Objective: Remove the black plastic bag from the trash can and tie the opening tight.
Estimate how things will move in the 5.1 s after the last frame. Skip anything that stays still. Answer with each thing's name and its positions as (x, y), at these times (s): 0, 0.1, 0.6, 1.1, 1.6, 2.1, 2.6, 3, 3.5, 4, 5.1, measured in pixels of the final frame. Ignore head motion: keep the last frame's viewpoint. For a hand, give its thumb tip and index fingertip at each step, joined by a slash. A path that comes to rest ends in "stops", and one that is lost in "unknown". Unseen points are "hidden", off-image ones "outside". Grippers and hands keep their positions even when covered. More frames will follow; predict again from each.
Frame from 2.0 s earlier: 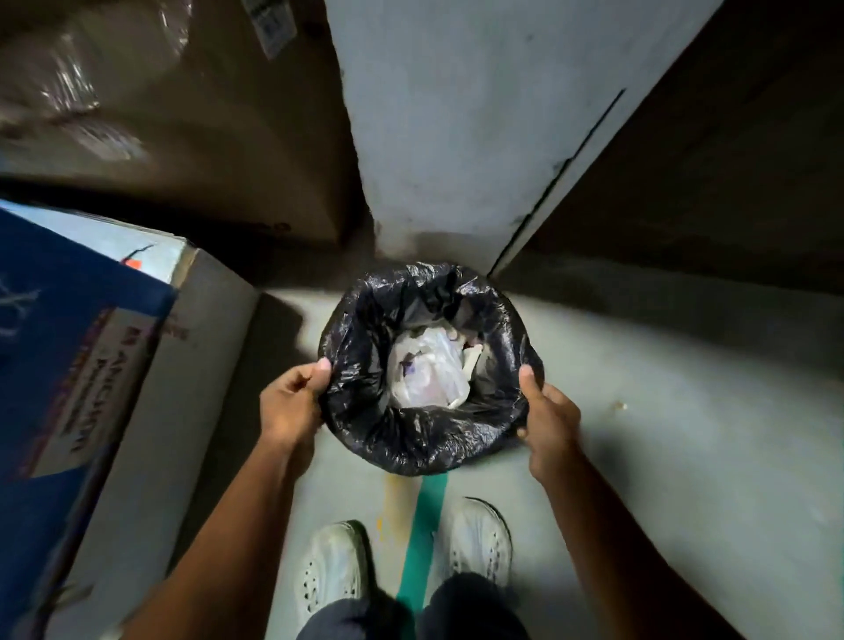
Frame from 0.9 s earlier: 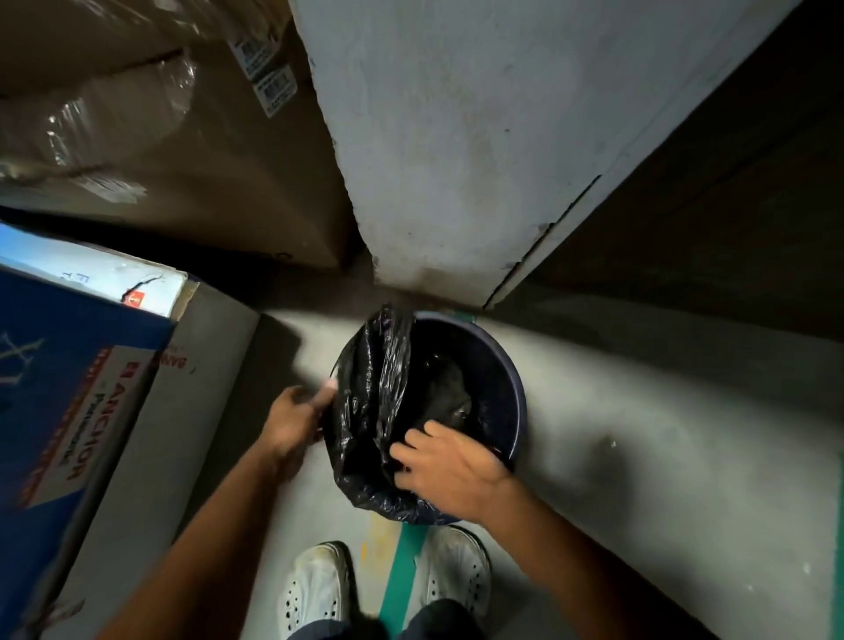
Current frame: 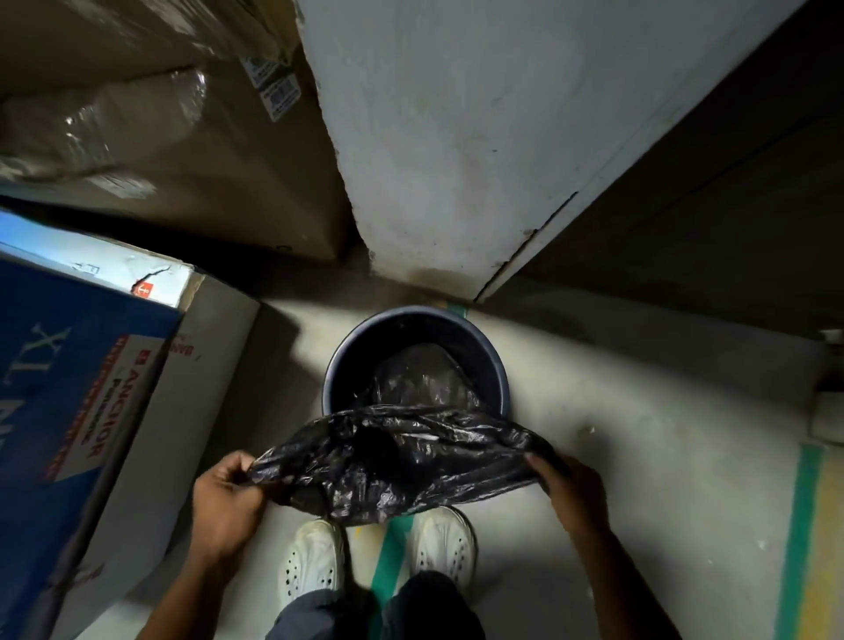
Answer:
black trash bag with waste inside: (402, 449) (403, 443) (414, 440) (411, 410) (413, 415) (403, 415) (396, 415) (399, 422) (401, 403) (424, 421) (423, 416)
left hand: (291, 486)/(270, 481) (277, 468)/(251, 480) (246, 467)/(247, 462) (236, 446)/(258, 423) (251, 431)/(274, 397) (273, 399)/(265, 401) (316, 408)/(321, 403) (306, 381)/(304, 394) (307, 380)/(315, 380) (401, 403)/(404, 399) (436, 370)/(442, 389)
right hand: (524, 445)/(530, 466) (534, 443)/(524, 445) (565, 442)/(568, 466) (577, 421)/(570, 403) (558, 423)/(548, 411) (474, 439)/(499, 399) (426, 391)/(427, 403) (419, 469)/(438, 469) (476, 451)/(455, 411) (466, 418)/(471, 399) (449, 396)/(443, 390)

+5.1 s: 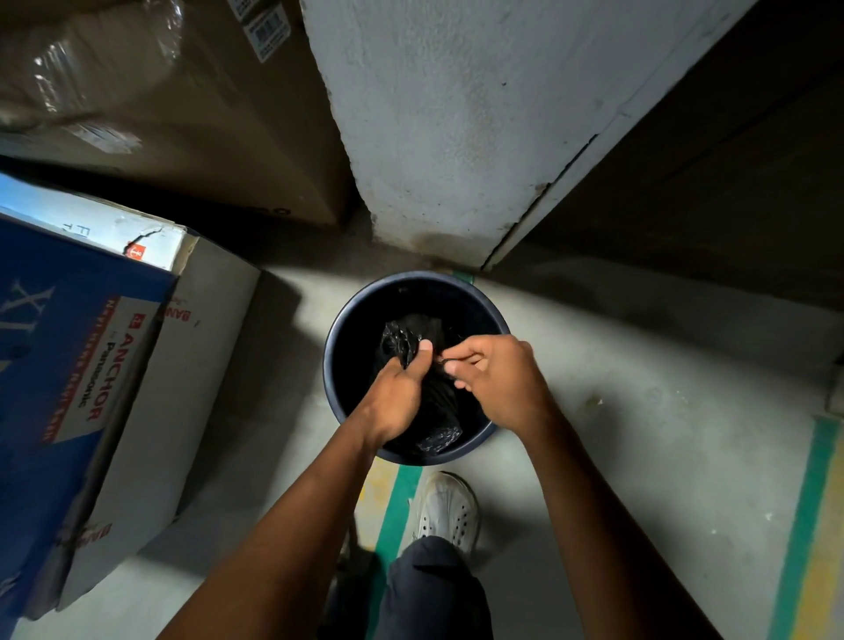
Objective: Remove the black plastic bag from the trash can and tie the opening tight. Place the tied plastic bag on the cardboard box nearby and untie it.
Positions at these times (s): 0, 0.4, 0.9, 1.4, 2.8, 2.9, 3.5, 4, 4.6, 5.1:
black trash bag with waste inside: (425, 383) (418, 361) (416, 377) (416, 373) (426, 365) (453, 371) (670, 447) (603, 427) (603, 427) hidden
left hand: (438, 335)/(445, 356) (416, 371)/(419, 372) (411, 382)/(407, 360) (349, 377)/(356, 374) (421, 404)/(434, 376) (455, 413)/(468, 386) (731, 483)/(715, 436) (592, 441)/(598, 425) outside outside
right hand: (452, 362)/(446, 356) (422, 410)/(410, 415) (414, 391)/(405, 382) (481, 389)/(467, 375) (470, 400)/(459, 366) (511, 412)/(493, 372) (743, 474)/(737, 442) (671, 419)/(665, 393) outside outside

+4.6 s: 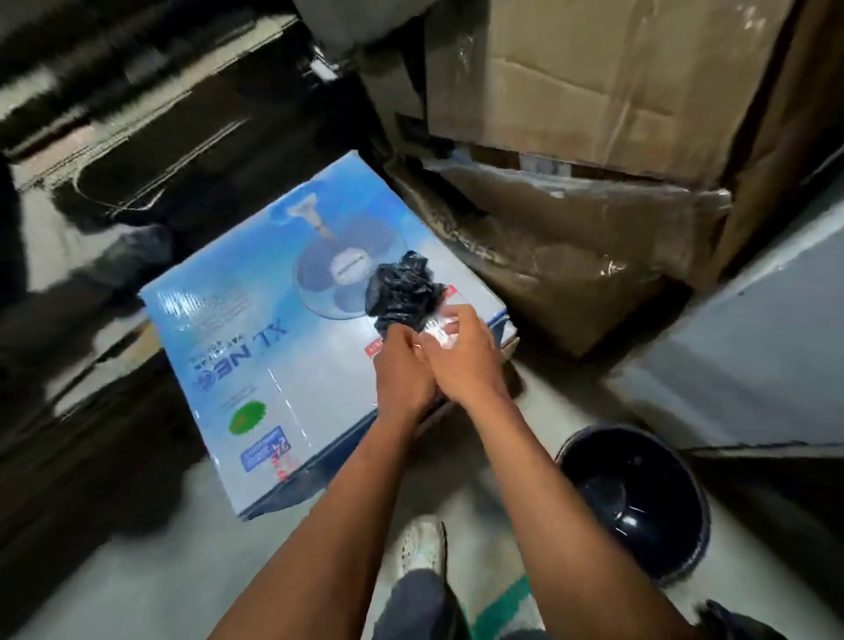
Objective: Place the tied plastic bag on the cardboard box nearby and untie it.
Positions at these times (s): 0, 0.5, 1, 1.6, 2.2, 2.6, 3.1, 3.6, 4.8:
empty black plastic bag: (414, 293) (423, 300) (415, 305) (435, 309) (438, 314) (441, 309) (419, 299) (443, 279) (665, 441)
roll of black plastic bags: (385, 293) (394, 285) (376, 276) (405, 283) (412, 290) (410, 291) (382, 284) (387, 279) (395, 295)
left hand: (429, 344)/(424, 346) (413, 326)/(385, 281) (392, 307)/(390, 301) (406, 301)/(383, 283) (395, 285)/(402, 288) (414, 289)/(404, 276) (375, 261)/(384, 280) (385, 298)/(377, 281) (627, 393)/(618, 401)
right hand: (415, 333)/(441, 311) (443, 300)/(424, 284) (401, 307)/(418, 316) (439, 309)/(435, 296) (442, 307)/(440, 315) (429, 308)/(430, 295) (450, 279)/(424, 273) (473, 255)/(444, 249) (747, 448)/(779, 428)

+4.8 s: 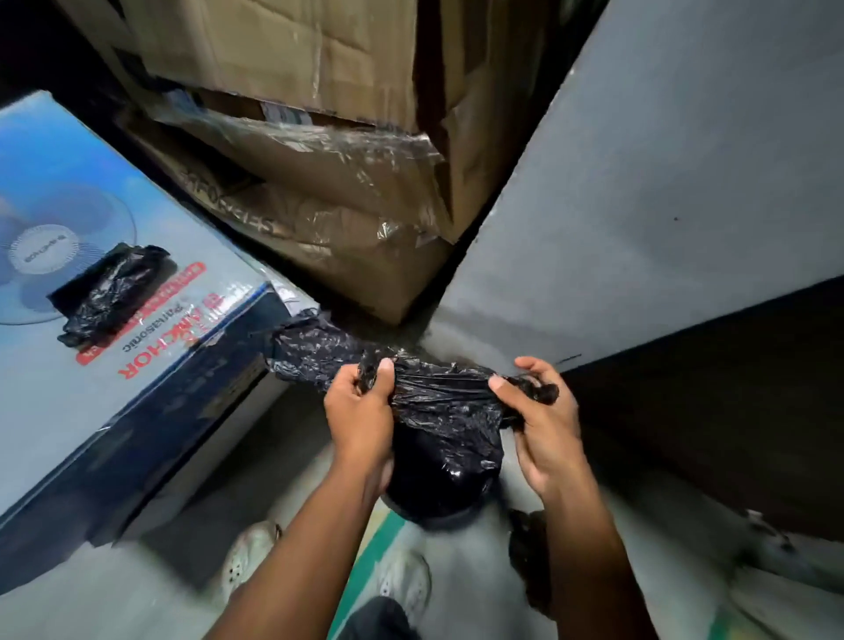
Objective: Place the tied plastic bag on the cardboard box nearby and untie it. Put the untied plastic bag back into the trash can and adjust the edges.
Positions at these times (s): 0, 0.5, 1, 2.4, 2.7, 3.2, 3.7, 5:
empty black plastic bag: (422, 396) (505, 467) (499, 461) (439, 423) (437, 422) (446, 427) (446, 433) (424, 456)
left hand: (389, 355)/(387, 365) (457, 405)/(408, 393) (409, 437)/(428, 420) (400, 374)/(386, 399) (390, 385)/(379, 396) (357, 422)/(359, 420) (366, 441)/(384, 423) (409, 500)/(395, 462)
right hand: (486, 386)/(510, 362) (554, 466)/(554, 447) (581, 469)/(581, 467) (476, 418)/(484, 399) (488, 406)/(485, 407) (491, 484)/(480, 441) (487, 493)/(485, 463) (386, 391)/(391, 396)

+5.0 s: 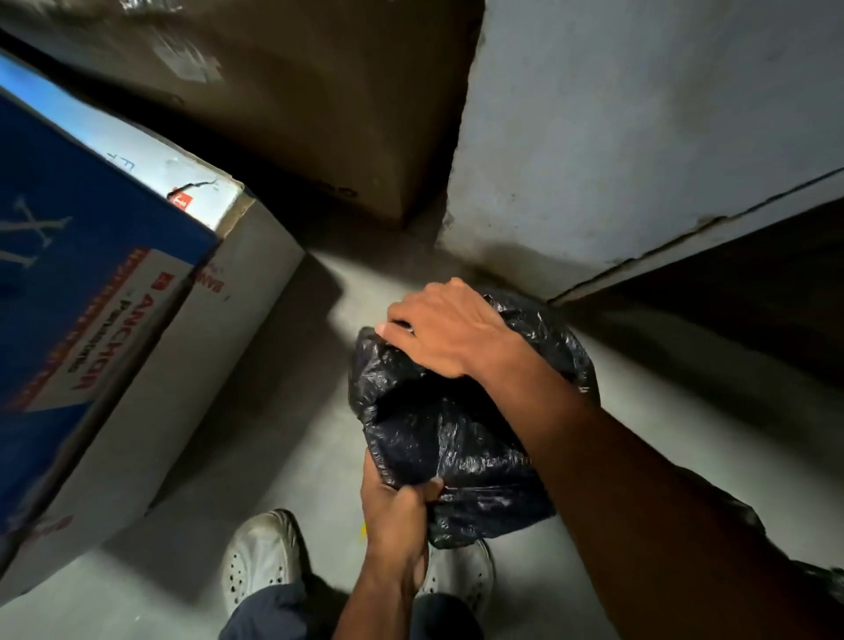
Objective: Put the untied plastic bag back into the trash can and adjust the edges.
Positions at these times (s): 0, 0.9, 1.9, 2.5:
empty black plastic bag: (462, 422) (464, 406) (462, 397) (471, 392)
left hand: (445, 494)/(414, 433) (403, 489)/(390, 415) (344, 482)/(412, 450) (360, 449)/(372, 441)
right hand: (376, 321)/(393, 327) (563, 316)/(523, 343) (391, 434)/(409, 434) (417, 407)/(425, 400)

